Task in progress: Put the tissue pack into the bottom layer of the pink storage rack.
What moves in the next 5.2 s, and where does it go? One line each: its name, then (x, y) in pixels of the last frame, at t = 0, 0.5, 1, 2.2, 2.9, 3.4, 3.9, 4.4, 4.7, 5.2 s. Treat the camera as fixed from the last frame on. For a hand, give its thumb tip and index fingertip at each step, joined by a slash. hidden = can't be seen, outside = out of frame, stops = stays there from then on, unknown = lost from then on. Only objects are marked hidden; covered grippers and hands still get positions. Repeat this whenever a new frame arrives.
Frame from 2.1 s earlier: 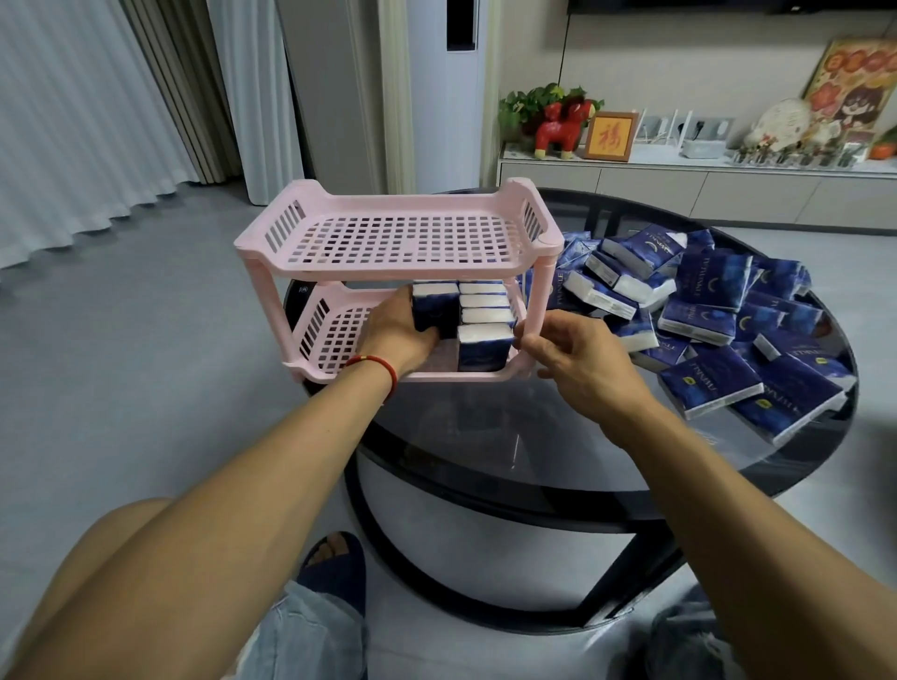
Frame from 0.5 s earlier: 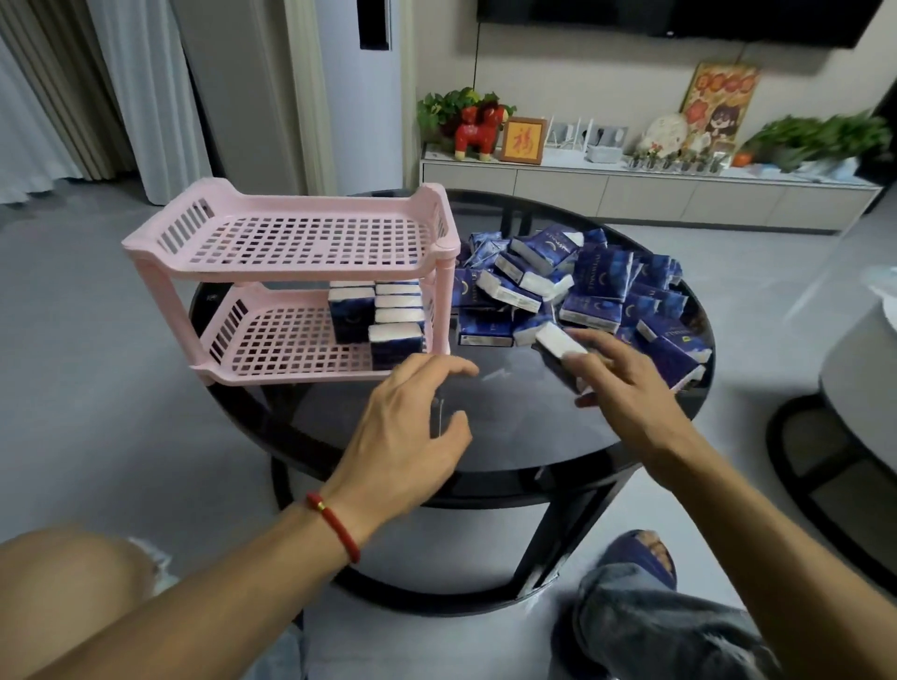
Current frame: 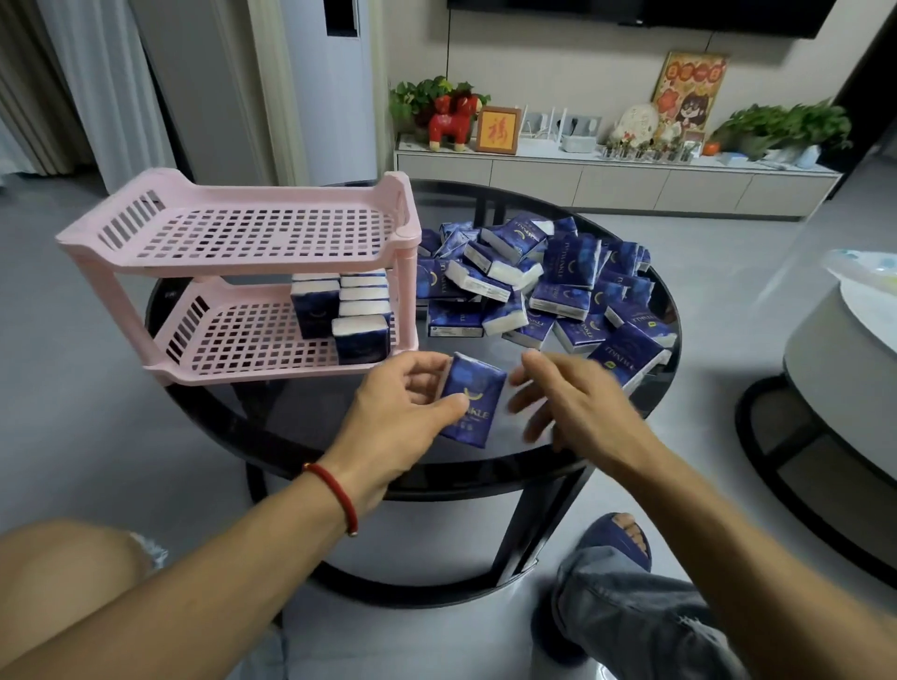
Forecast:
blue tissue pack: (471, 400) (451, 389) (414, 390) (276, 317) (304, 304) (312, 296) stops
blue tissue pack: (626, 356) (569, 357) (462, 375) (270, 350) (296, 334) (297, 328) stops
blue tissue pack: (505, 315) (505, 315) (505, 315) (505, 315) (505, 315) (505, 315) (505, 315) (506, 309) (447, 369) (408, 395)
left hand: (463, 402)/(455, 366) (452, 389)/(438, 361) (410, 400)/(415, 349) (285, 365)/(262, 317) (306, 348)/(297, 309) (309, 341)/(311, 309) (303, 353)/(296, 310) (314, 402)/(303, 336) (430, 395)/(413, 351) (401, 416)/(413, 378)
right hand: (526, 353)/(515, 382) (588, 348)/(570, 357) (481, 379)/(462, 370) (408, 331)/(403, 317) (367, 344)/(392, 322) (367, 339)/(391, 321) (479, 329)/(487, 293) (507, 313)/(510, 292) (477, 342)/(463, 354) (527, 356)/(525, 338)

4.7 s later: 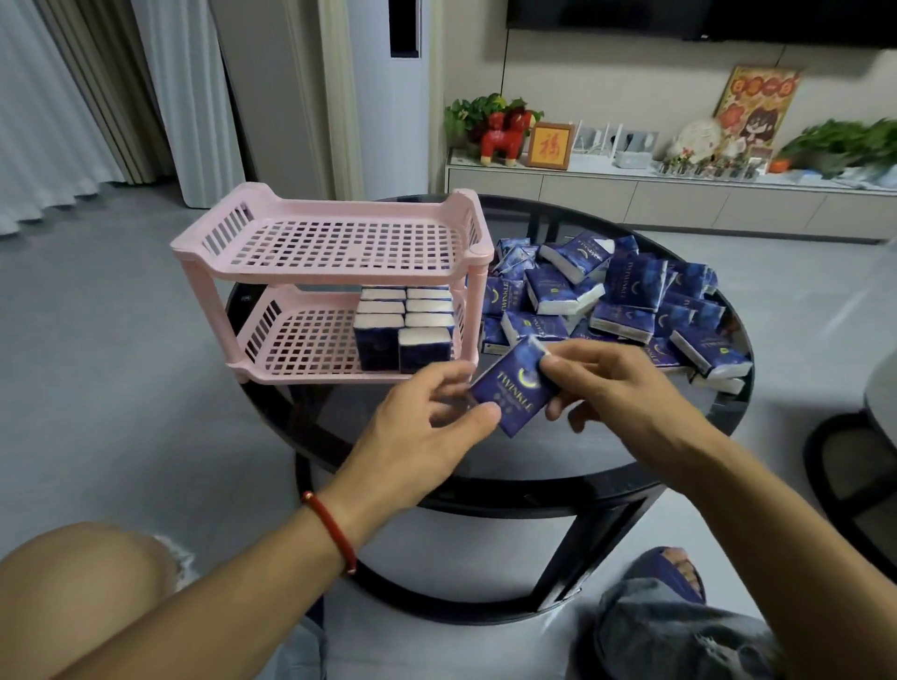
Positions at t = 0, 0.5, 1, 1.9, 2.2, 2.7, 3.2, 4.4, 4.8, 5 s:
blue tissue pack: (513, 386) (471, 409) (478, 406) (397, 404) (429, 420) (432, 412) (432, 412) (444, 408) (467, 401) (469, 399)
blue tissue pack: hidden (582, 350) (545, 375) (435, 392) (421, 347) (349, 348) (373, 350) stops
blue tissue pack: (549, 290) (549, 290) (549, 290) (549, 290) (549, 290) (549, 290) (549, 290) (554, 291) (557, 348) (543, 365)
left hand: (498, 412)/(480, 366) (463, 429)/(478, 392) (473, 412)/(472, 355) (427, 436)/(391, 377) (438, 448)/(409, 375) (347, 358)/(346, 319) (368, 353)/(356, 311) (429, 422)/(433, 369) (453, 404)/(444, 357) (452, 400)/(448, 359)
right hand: (546, 361)/(529, 372) (586, 376)/(585, 358) (562, 410)/(554, 392) (446, 395)/(456, 364) (447, 351)/(458, 315) (460, 314)/(447, 311) (435, 349)/(455, 333) (557, 356)/(545, 321) (584, 348)/(566, 362) (571, 370)/(546, 380)

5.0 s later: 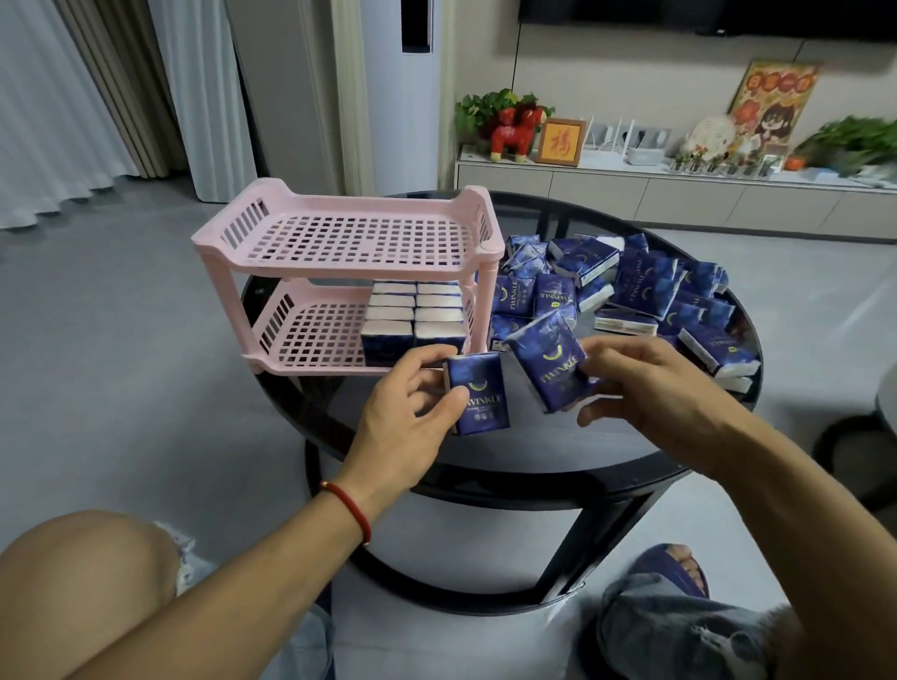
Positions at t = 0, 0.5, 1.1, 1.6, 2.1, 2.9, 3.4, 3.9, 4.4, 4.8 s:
pink two-tier storage rack: (356, 278) (356, 278) (356, 278) (374, 277) (384, 277) stops
blue tissue pack: (478, 393) (439, 374) (355, 343) (323, 293) (356, 274) (359, 298) stops
blue tissue pack: (552, 360) (460, 396) (370, 371) (340, 316) (361, 299) (359, 313) (361, 342) (360, 340) (350, 308) (364, 301)
left hand: (462, 393)/(458, 353) (455, 407)/(432, 351) (370, 388)/(352, 334) (341, 323)/(305, 276) (354, 309)/(341, 269) (358, 324)/(337, 301) (355, 359)/(350, 317) (332, 337)/(348, 324) (335, 305)/(338, 292) (348, 275)/(343, 293)
right hand: (579, 366)/(554, 374) (467, 417)/(483, 410) (469, 328)/(488, 336) (481, 287)/(485, 308) (496, 280)/(495, 300) (488, 310)/(489, 324) (548, 343)/(542, 330) (530, 338)/(523, 326) (495, 317)/(491, 319) (493, 318)/(488, 318)

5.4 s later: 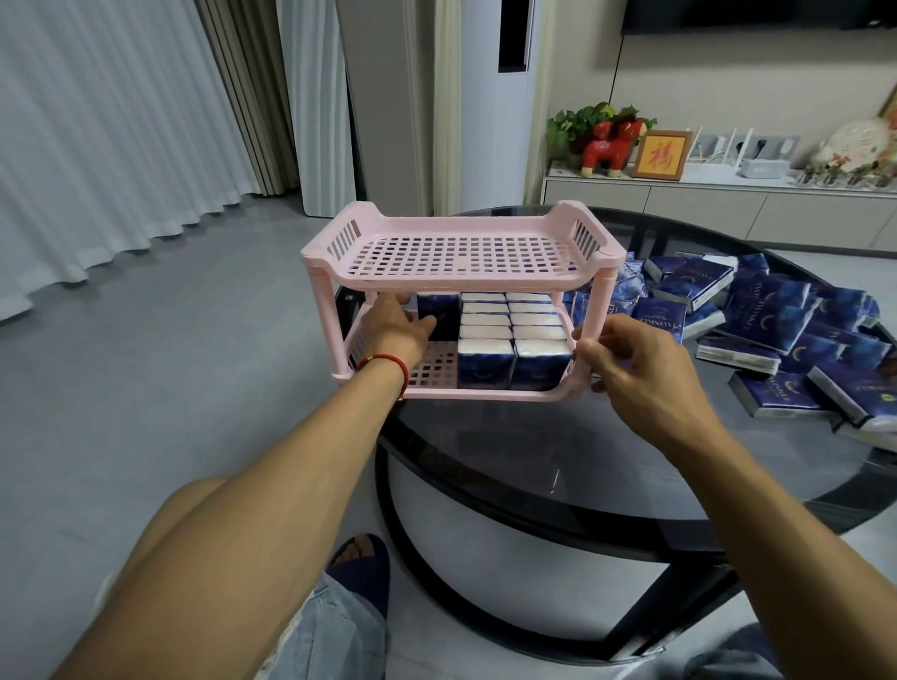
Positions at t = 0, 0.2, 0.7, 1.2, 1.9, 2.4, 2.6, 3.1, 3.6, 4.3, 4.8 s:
blue tissue pack: (439, 317) (439, 317) (441, 360) (441, 360) (441, 360) (441, 360) (441, 360) (441, 360) (441, 360) (439, 341) (440, 324)
blue tissue pack: (778, 394) (778, 394) (778, 394) (778, 394) (714, 432) (699, 412) (670, 395) (598, 407) (526, 383) (493, 372) (500, 377)
blue tissue pack: (855, 395) (855, 395) (855, 395) (855, 395) (855, 395) (839, 369) (779, 417) (628, 425) (522, 423) (487, 414) (494, 421)
left hand: (434, 315)/(408, 299) (430, 318)/(404, 300) (403, 363)/(415, 340) (423, 366)/(442, 352) (681, 461)/(690, 418) (696, 437)/(669, 376) (683, 447)/(660, 378) (620, 461)/(586, 394) (490, 436)/(489, 377) (441, 333)/(439, 329) (442, 304)/(418, 309)
right hand: (580, 341)/(574, 338) (579, 341)/(573, 336) (576, 349)/(578, 349) (624, 372)/(610, 352) (726, 437)/(729, 437) (888, 366)/(851, 352) (801, 413)/(764, 410) (628, 419)/(626, 382) (521, 430)/(533, 392) (488, 415)/(502, 382) (498, 422)/(510, 389)

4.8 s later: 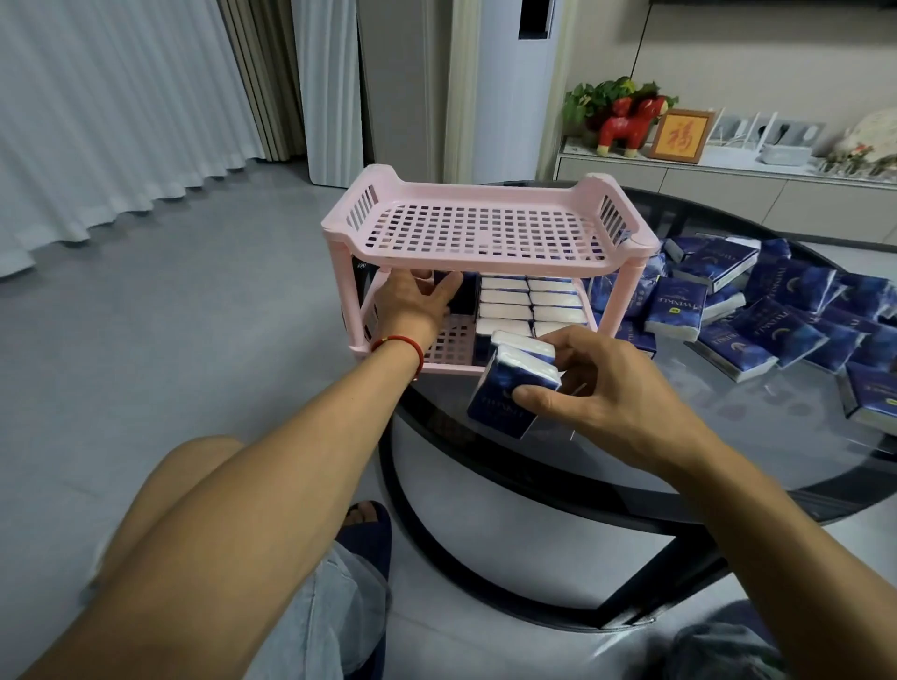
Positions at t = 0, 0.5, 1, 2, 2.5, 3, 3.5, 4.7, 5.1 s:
blue tissue pack: (521, 348) (531, 350) (527, 352) (524, 351) (504, 345) (435, 305) (455, 282) (456, 274) (456, 274)
blue tissue pack: (513, 391) (523, 393) (519, 397) (517, 397) (496, 392) (437, 337) (450, 312) (454, 304) (454, 305)
left hand: (460, 274)/(434, 278) (458, 295)/(426, 277) (455, 291)/(432, 281) (456, 300)/(429, 284) (430, 397)/(445, 316) (436, 353)/(424, 297) (457, 323)/(439, 277) (454, 330)/(442, 291) (426, 372)/(424, 328)
right hand: (518, 391)/(530, 361) (526, 392)/(539, 363) (522, 395)/(534, 362) (518, 397)/(531, 366) (497, 394)/(512, 358) (547, 327)/(539, 327) (596, 343)/(622, 334) (600, 362)/(608, 338) (683, 352)/(676, 290)

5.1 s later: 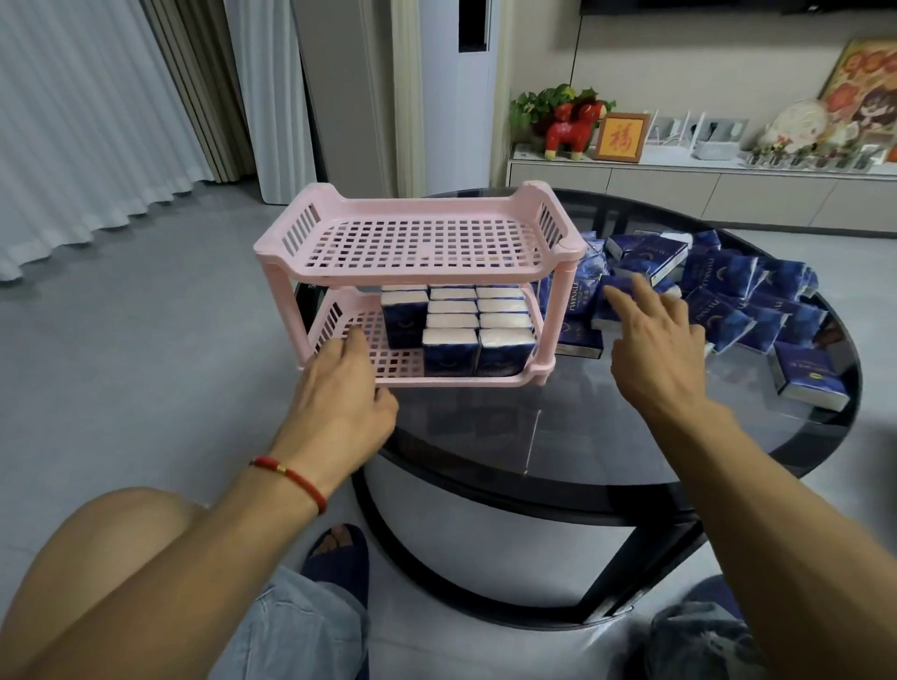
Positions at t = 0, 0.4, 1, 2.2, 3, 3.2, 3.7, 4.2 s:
blue tissue pack: (615, 300) (640, 293) (590, 413) (559, 422) (356, 637) (351, 634) (356, 595) (445, 392)
blue tissue pack: (809, 376) (809, 376) (799, 361) hidden outside outside (451, 677) (519, 402)
left hand: (378, 389)/(374, 345) (480, 401)/(506, 373) (568, 440)/(572, 407) (543, 449)/(548, 385) (342, 659)/(345, 625) (341, 658)/(343, 619) (356, 614)/(363, 563) (450, 414)/(462, 360)
right hand: (628, 346)/(616, 287) (675, 296)/(654, 302) (772, 371)/(794, 348) (602, 446)/(594, 453) outside outside (460, 679)/(440, 599) (542, 427)/(523, 386)

